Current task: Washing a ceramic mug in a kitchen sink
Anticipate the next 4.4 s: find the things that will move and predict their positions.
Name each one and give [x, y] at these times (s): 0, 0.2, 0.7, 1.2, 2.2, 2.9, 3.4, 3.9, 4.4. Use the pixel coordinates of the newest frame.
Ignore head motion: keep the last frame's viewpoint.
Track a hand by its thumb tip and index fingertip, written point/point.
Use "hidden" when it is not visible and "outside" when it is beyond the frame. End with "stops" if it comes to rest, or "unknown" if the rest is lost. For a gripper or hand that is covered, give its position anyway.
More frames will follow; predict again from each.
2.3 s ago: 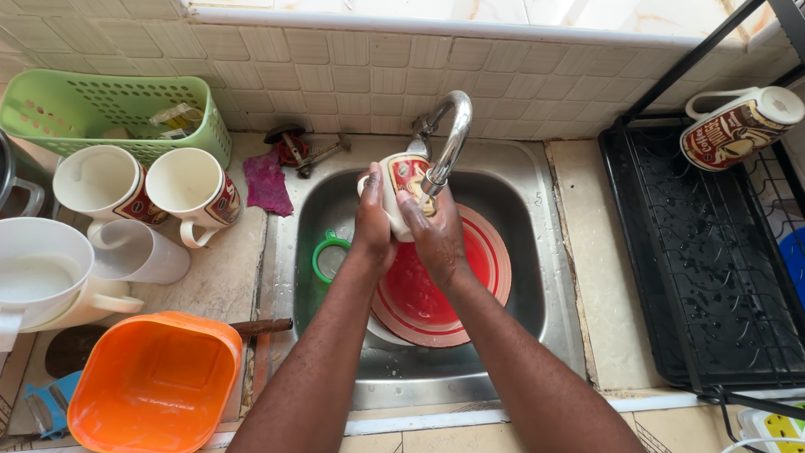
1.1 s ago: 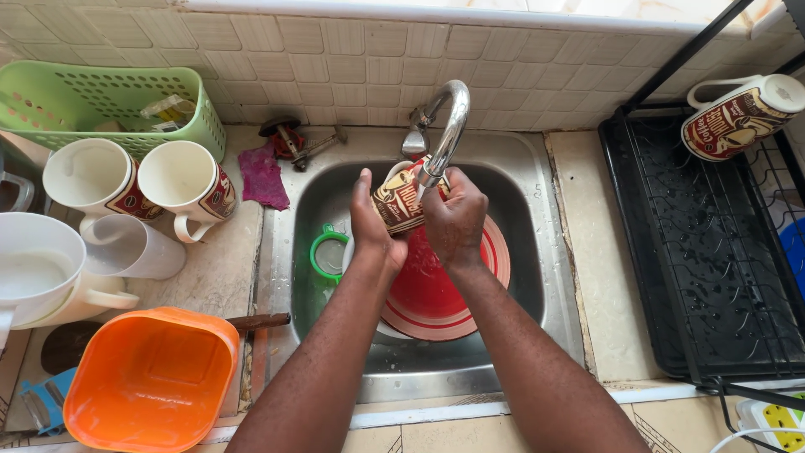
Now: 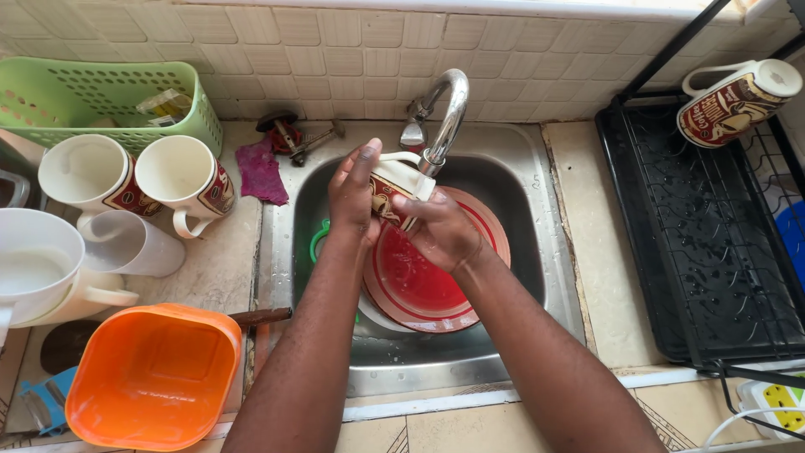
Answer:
cream ceramic mug with red-brown coffee print: [399, 191] [400, 188] [391, 190] [402, 183] [396, 174] [396, 186] [402, 190] [397, 191] [402, 180]
left hand: [378, 140]/[377, 149] [380, 140]/[378, 149] [367, 146]/[377, 160] [378, 147]/[376, 145] [398, 150]/[373, 141] [376, 159]/[371, 145] [385, 158]/[379, 156] [390, 167]/[377, 148] [407, 168]/[386, 141]
right hand: [385, 195]/[379, 176] [382, 201]/[379, 189] [394, 222]/[383, 208] [388, 216]/[379, 177] [394, 221]/[388, 190] [374, 211]/[377, 188] [398, 231]/[397, 230] [390, 185]/[389, 174] [397, 219]/[393, 200]

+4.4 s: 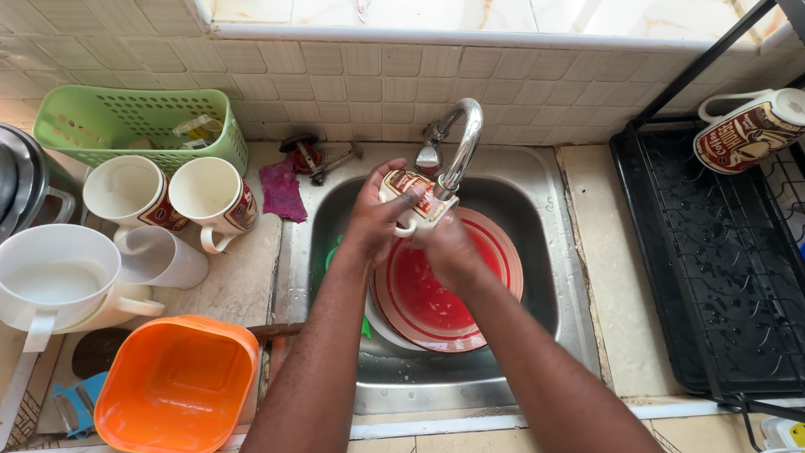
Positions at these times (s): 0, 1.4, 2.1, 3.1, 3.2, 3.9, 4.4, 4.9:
cream ceramic mug with red-brown coffee print: [418, 200] [401, 252] [410, 207] [416, 196] [427, 190] [571, 148] [649, 148] [706, 142]
cream ceramic mug with red-brown coffee print: [214, 200] [214, 200] [214, 200] [220, 196] [237, 197] [369, 185] [434, 189] [456, 198]
left hand: [423, 188]/[404, 162] [421, 185]/[419, 197] [382, 171]/[406, 190] [241, 183]/[272, 186] [262, 189]/[281, 189] [385, 199]/[411, 204] [437, 211]/[449, 210] [454, 231]/[464, 227]
right hand: [413, 238]/[408, 218] [391, 242]/[398, 243] [411, 207]/[420, 171] [444, 174]/[432, 186] [460, 167]/[441, 182] [620, 155]/[574, 143] [683, 153]/[679, 131] [679, 131]/[764, 112]

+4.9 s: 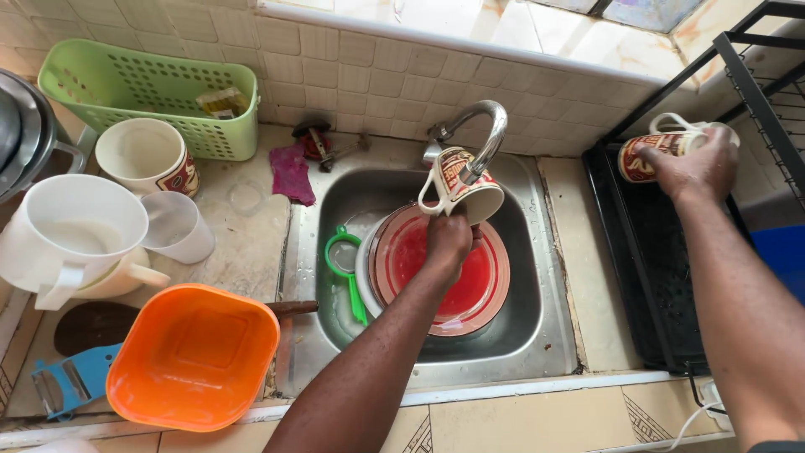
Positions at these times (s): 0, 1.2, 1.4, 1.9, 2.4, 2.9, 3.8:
cream ceramic mug with red-brown coffee print: [658, 156] [643, 153] [641, 148] stops
cream ceramic mug with red-brown coffee print: [465, 186] [465, 188] [462, 190] [470, 210] [442, 211] [428, 203] [427, 199]
left hand: [461, 217]/[467, 215] [468, 220]/[474, 225] [463, 217]/[473, 224] [455, 196]/[464, 197] [439, 163]/[450, 179] [445, 180]/[421, 174] [439, 188]/[412, 171]
right hand: [639, 145]/[701, 135] [625, 164]/[668, 126] [625, 154]/[665, 123] [498, 160]/[487, 168] [460, 178]/[455, 185] [434, 189]/[423, 178] [442, 185]/[428, 185]

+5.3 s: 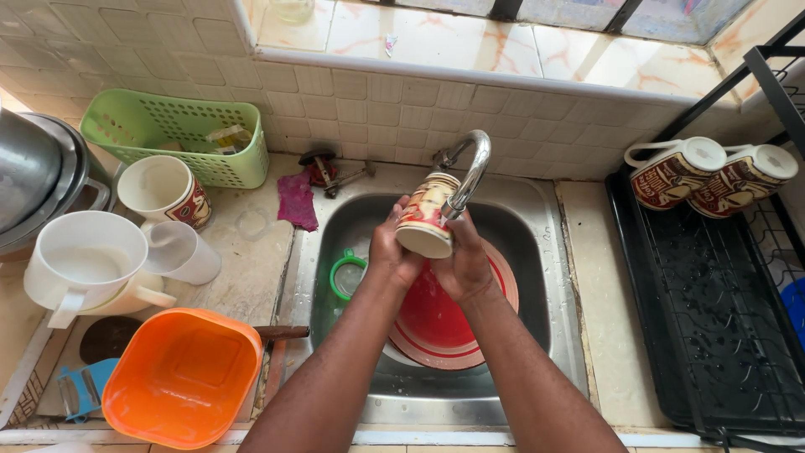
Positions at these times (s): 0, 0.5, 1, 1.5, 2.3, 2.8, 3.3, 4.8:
cream ceramic mug with red-brown coffee print: [430, 215] [433, 221] [427, 208] [434, 222] [422, 231] [426, 229] [418, 227] [423, 236]
left hand: [400, 204]/[415, 196] [433, 207]/[428, 201] [411, 194]/[439, 199] [412, 198]/[426, 202] [414, 186]/[423, 200] [426, 199]/[417, 193] [417, 200]/[409, 188] [417, 206]/[408, 195]
right hand: [440, 216]/[441, 191] [441, 208]/[445, 192] [400, 235]/[396, 223] [403, 234]/[412, 255] [419, 272]/[418, 270] [417, 266]/[412, 256] [411, 276]/[399, 240] [402, 240]/[403, 223]

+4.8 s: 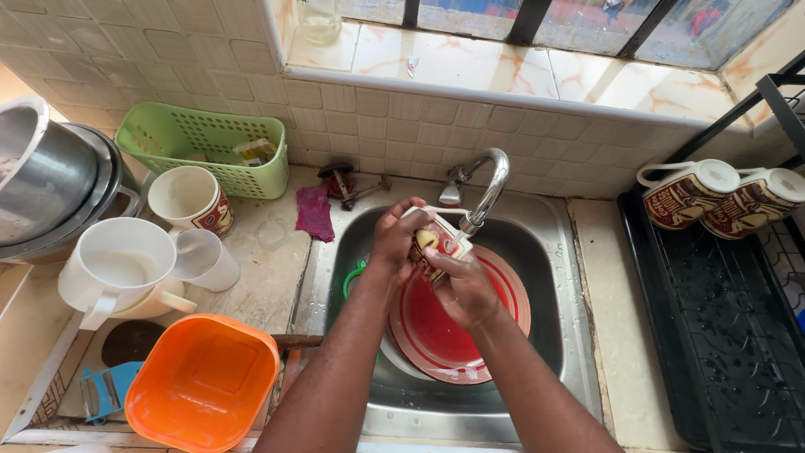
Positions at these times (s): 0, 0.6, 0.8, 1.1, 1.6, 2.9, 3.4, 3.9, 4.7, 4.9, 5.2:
cream ceramic mug with red-brown coffee print: [439, 244] [426, 254] [423, 258] [424, 256] [445, 255] [664, 262] [746, 262] [683, 268] stops
cream ceramic mug with red-brown coffee print: [191, 201] [191, 201] [191, 201] [191, 201] [191, 201] [191, 201] [191, 201] [191, 201] [191, 201] [191, 201] [213, 204]
left hand: [432, 215]/[422, 203] [395, 202]/[397, 206] [390, 203]/[388, 204] [418, 202]/[423, 221] [432, 208]/[460, 230] [441, 235]/[459, 237] [450, 246]/[461, 244] [464, 239]/[473, 239] [462, 236]/[471, 234] stops
right hand: [417, 248]/[419, 231] [413, 266]/[421, 266] [418, 274]/[421, 272] [417, 249]/[421, 255] [443, 234]/[444, 220] [670, 235]/[712, 229] [736, 234]/[790, 230] [625, 277]/[658, 257] [227, 260]/[177, 234] [228, 235]/[181, 210] [220, 237]/[213, 230]

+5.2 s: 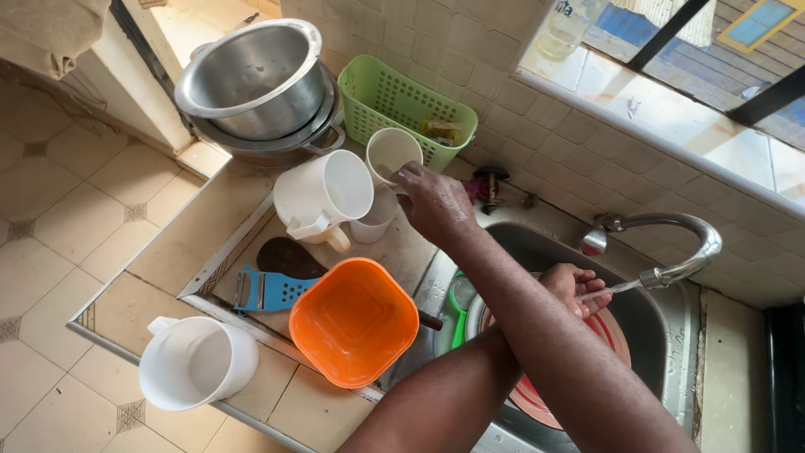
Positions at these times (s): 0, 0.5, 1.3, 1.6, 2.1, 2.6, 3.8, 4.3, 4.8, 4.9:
cream ceramic mug with red-brown coffee print: [394, 160] [476, 189] [600, 298] [589, 305] [583, 290] [569, 308] [580, 299] [556, 300] [563, 300] [568, 299]
left hand: [579, 273]/[590, 276] [574, 259]/[588, 264] [572, 247]/[585, 255] [583, 223]/[570, 234] [571, 241]/[570, 247] [585, 216]/[572, 228] [554, 225]/[552, 230] [555, 221]/[550, 227] [614, 279]/[596, 274] [624, 286]/[599, 278]
right hand: [398, 193]/[395, 184] [471, 222]/[481, 223] [595, 323]/[605, 329] [585, 323]/[593, 328] [580, 320]/[587, 316] [578, 335]/[580, 330] [579, 327]/[578, 319] [567, 324]/[563, 317] [595, 288]/[584, 296] [609, 281]/[586, 296]

